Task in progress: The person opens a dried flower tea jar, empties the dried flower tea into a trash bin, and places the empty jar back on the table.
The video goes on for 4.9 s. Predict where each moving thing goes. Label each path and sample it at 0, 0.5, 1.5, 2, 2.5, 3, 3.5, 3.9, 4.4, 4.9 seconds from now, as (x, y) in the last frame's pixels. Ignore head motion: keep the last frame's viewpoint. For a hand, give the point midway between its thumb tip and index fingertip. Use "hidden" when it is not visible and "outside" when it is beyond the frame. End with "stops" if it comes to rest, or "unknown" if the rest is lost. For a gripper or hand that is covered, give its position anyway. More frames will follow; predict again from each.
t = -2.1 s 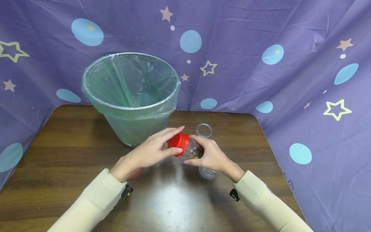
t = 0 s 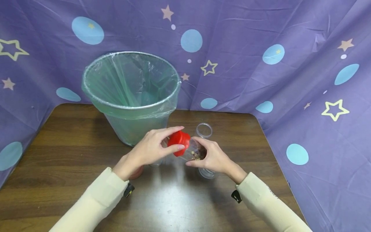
red jar lid: (179, 142) (176, 141) (171, 140) (171, 141) (172, 143) (172, 148) (175, 152) stops
clear plastic flower tea jar: (194, 149) (193, 148) (198, 140) (203, 135) (201, 137) (200, 138) (200, 140) stops
left hand: (179, 138) (176, 136) (171, 134) (172, 136) (171, 139) (171, 145) (173, 148) (174, 148) (173, 149) (175, 152)
right hand: (184, 152) (186, 150) (193, 144) (197, 139) (196, 141) (195, 142) (194, 144) stops

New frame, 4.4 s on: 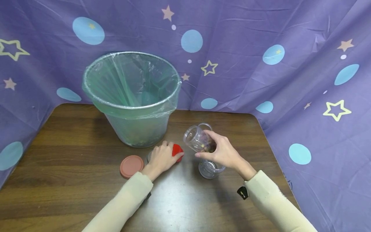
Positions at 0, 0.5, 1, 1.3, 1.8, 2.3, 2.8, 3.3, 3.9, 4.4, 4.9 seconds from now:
clear plastic flower tea jar: (199, 140) (199, 141) (199, 141) (200, 140) (200, 140) (200, 141) (201, 140) (201, 139) (203, 139) (205, 137) (206, 136)
left hand: (173, 149) (175, 152) (176, 154) (177, 155) (177, 156) (176, 156) (179, 157) (180, 157) (181, 155) (180, 145) (177, 142)
right hand: (194, 144) (193, 145) (194, 144) (194, 144) (194, 145) (194, 145) (195, 144) (195, 143) (197, 142) (199, 140) (200, 139)

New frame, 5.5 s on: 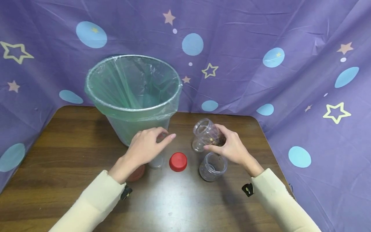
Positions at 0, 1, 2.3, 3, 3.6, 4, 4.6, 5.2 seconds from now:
clear plastic flower tea jar: (209, 133) (213, 128) (215, 122) (212, 119) (211, 115) (211, 110) (214, 97) (203, 83)
left hand: (168, 135) (142, 139) (80, 96) (75, 74) (87, 75) (86, 77) stops
right hand: (203, 137) (207, 131) (209, 126) (206, 123) (205, 120) (205, 114) (207, 100) (199, 87)

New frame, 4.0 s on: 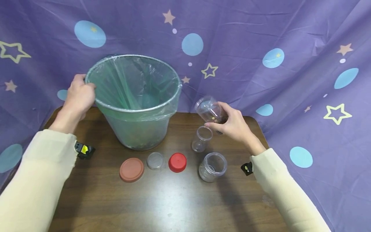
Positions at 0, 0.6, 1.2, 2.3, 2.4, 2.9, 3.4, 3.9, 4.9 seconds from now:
clear plastic flower tea jar: (211, 111) (214, 98) (203, 83) (187, 81) (186, 81) (184, 80) (180, 80) (184, 80) (181, 80)
right hand: (205, 115) (207, 101) (199, 88) (184, 83) (183, 83) (181, 81) (178, 78) (181, 81) (182, 79)

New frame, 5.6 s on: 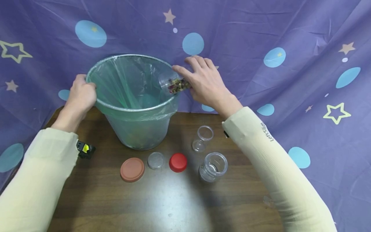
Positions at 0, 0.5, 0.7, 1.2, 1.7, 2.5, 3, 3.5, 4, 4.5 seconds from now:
right hand: (180, 73) (179, 75) (183, 75) (183, 73) (178, 72) (181, 81) (184, 79) (182, 76) (181, 70) (174, 72)

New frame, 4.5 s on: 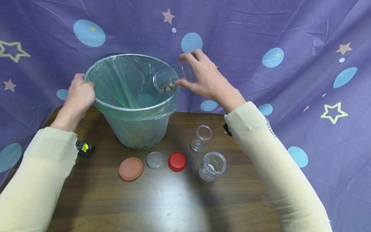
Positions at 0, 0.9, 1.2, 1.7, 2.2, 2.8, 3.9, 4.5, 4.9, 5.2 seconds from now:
clear plastic flower tea jar: (173, 76) (171, 79) (172, 78) (178, 79) (181, 81) (181, 83) (188, 81) (200, 83) (206, 88) (210, 92)
right hand: (172, 72) (170, 74) (174, 74) (180, 80) (183, 85) (183, 86) (183, 81) (195, 82) (200, 86) (205, 90)

